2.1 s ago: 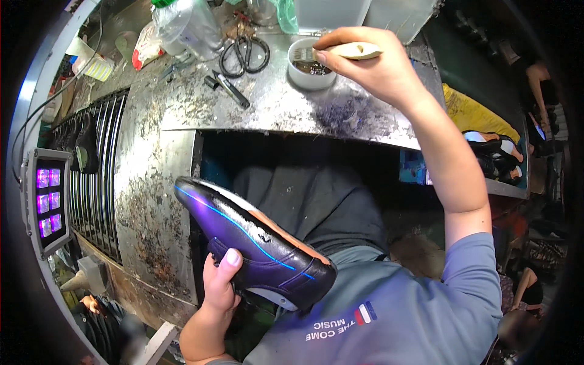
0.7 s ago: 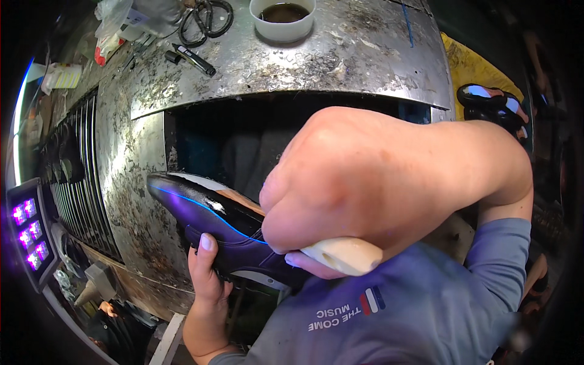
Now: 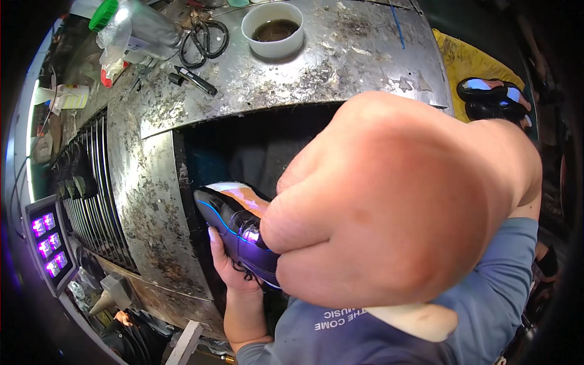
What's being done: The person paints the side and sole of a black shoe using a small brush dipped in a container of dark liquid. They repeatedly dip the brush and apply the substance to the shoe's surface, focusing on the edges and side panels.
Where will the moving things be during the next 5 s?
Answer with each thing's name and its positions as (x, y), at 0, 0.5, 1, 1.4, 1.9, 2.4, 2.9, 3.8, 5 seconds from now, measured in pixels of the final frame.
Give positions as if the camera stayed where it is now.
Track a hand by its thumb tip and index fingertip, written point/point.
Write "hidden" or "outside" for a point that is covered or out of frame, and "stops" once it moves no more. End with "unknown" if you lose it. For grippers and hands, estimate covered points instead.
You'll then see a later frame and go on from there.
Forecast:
small brush with cream wooden handle: (406, 318) (309, 7) outside (269, 57) (288, 221) (302, 271) (296, 229) (307, 164) (311, 97)
black shoe with blue line: (243, 234) (258, 240) (245, 237) (243, 234) (230, 269) (235, 276) (226, 282) (215, 263) (81, 157)
left hand: (206, 231)/(235, 202) (260, 219)/(274, 202) (265, 218)/(294, 199) (262, 218)/(294, 200) (265, 220)/(287, 204) (268, 222)/(285, 212) (270, 227)/(277, 230) (250, 229)/(268, 229) (93, 170)/(82, 176)
right hand: (338, 258)/(347, 238) (257, 50)/(244, 18) (265, 1)/outside (226, 94)/(222, 76) (218, 248)/(202, 245) (235, 255)/(229, 249) (261, 262)/(259, 256) (292, 190)/(274, 184) (296, 115)/(285, 95)

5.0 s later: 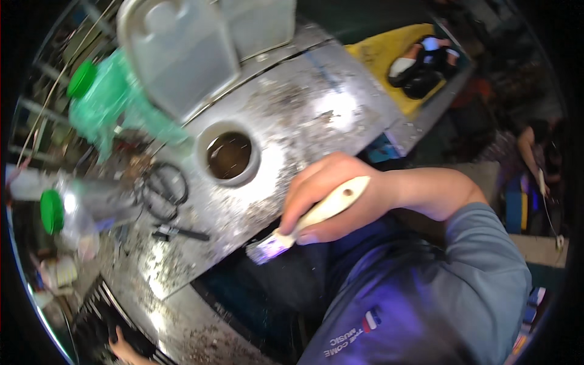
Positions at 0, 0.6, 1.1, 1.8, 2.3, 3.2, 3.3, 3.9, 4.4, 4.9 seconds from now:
small brush with cream wooden handle: (310, 219) (394, 61) (379, 54) (481, 47) (387, 254) (333, 300) (350, 295) (354, 316) (505, 190) (356, 167)
black shoe with blue line: (106, 328) (131, 359) stops
black shoe with blue line: (406, 66) (409, 68) (407, 65) (455, 68) (390, 324) (395, 329) (396, 335) (390, 339) (340, 317) (328, 333)
left hand: (119, 329)/(111, 337) (184, 359)/outside outside (337, 273)/(323, 267) (371, 289)/(313, 291) (388, 307)/(343, 299) (386, 308)/(339, 300) (386, 302)/(342, 296) (367, 310)/(317, 302) (346, 346)/(312, 310)
right hand: (308, 241)/(289, 231) (398, 85)/(392, 64) (387, 67)/(376, 57) (449, 63)/(471, 34) (385, 320)/(377, 290) (333, 325)/(316, 317) (348, 321)/(329, 313) (377, 316)/(365, 321) (469, 230)/(515, 225) (339, 207)/(321, 185)

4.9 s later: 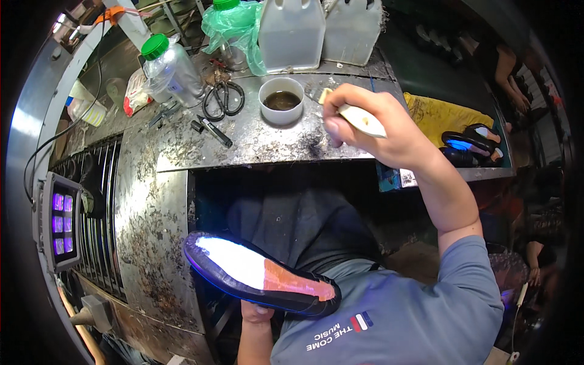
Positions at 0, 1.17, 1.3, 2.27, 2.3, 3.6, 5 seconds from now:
small brush with cream wooden handle: (351, 113) (308, 89) (314, 96) (290, 218) (292, 218) (358, 242) (340, 217)
black shoe with blue line: (260, 276) (263, 292) (260, 285) (256, 285) (256, 286) (249, 275) (251, 265)
left hand: (263, 312)/(259, 265) (251, 281)/(225, 267) (243, 282)/(231, 272) (240, 292)/(247, 287) (240, 292)/(247, 287) (242, 279)/(218, 253) (282, 302)/(247, 264)
right hand: (331, 128)/(328, 116) (297, 91)/(297, 81) (303, 103)/(298, 93) (276, 236)/(273, 225) (277, 237)/(274, 227) (329, 262)/(326, 256) (305, 230)/(294, 219)

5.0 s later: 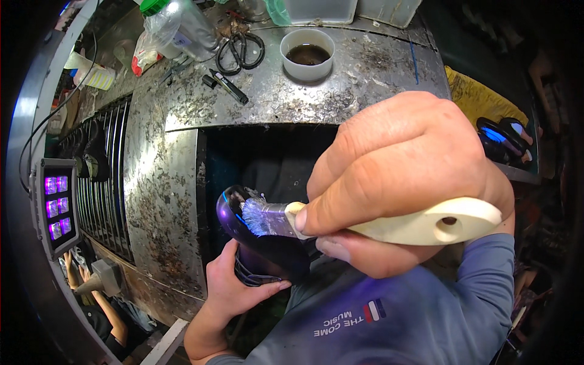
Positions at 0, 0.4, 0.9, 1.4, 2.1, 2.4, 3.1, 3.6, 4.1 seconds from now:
small brush with cream wooden handle: (374, 224) (356, 218) (345, 222) (343, 232) (332, 20) (339, 36) (324, 223) (350, 253) (382, 260)
black shoe with blue line: (260, 239) (257, 236) (262, 237) (267, 242) (262, 248) (262, 247) (257, 244) (251, 245) (247, 244)
left hand: (289, 282)/(255, 237) (287, 286)/(261, 242) (273, 272)/(265, 236) (252, 257)/(267, 231) (233, 259)/(249, 231) (238, 256)/(249, 227) (244, 256)/(252, 224) (231, 249)/(244, 226) (220, 247)/(234, 226)
right hand: (324, 231)/(311, 220) (316, 224)/(306, 215) (313, 228)/(305, 221) (319, 241)/(310, 231) (315, 22)/(315, 13) (317, 44)/(311, 34) (295, 232)/(288, 223) (321, 253)/(319, 244) (354, 276)/(364, 240)

